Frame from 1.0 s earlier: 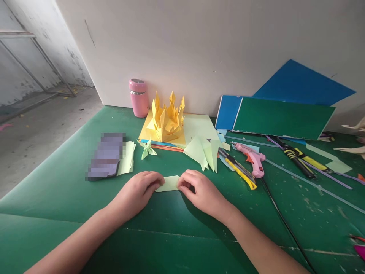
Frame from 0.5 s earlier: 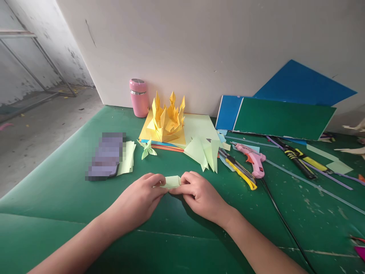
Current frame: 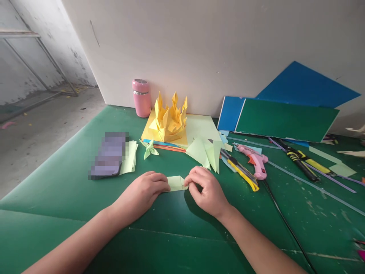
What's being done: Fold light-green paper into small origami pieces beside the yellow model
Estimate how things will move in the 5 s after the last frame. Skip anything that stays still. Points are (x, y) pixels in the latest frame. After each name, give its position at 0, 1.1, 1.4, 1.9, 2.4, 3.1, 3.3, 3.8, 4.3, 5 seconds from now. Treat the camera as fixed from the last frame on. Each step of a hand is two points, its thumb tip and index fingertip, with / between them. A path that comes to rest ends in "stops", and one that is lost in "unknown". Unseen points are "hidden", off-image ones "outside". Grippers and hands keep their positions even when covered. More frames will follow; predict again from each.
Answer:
small light-green paper strip: (175, 183) (174, 185) (174, 185) (173, 189) (173, 190) (172, 189) (171, 190) (170, 189) (172, 189) (174, 189)
left hand: (163, 186)/(170, 195) (164, 183)/(169, 184) (163, 184)/(170, 185) (164, 184)/(173, 185) (166, 184)/(169, 193) (162, 188)/(165, 195) (160, 186)/(159, 197) (158, 182)/(157, 195) (162, 192)/(170, 197) (163, 193)/(171, 197)
right hand: (190, 180)/(183, 187) (181, 187)/(173, 180) (183, 188)/(175, 182) (177, 183)/(175, 184) (180, 183)/(176, 190) (178, 187)/(182, 197) (178, 188)/(182, 197) (179, 189)/(180, 195) stops

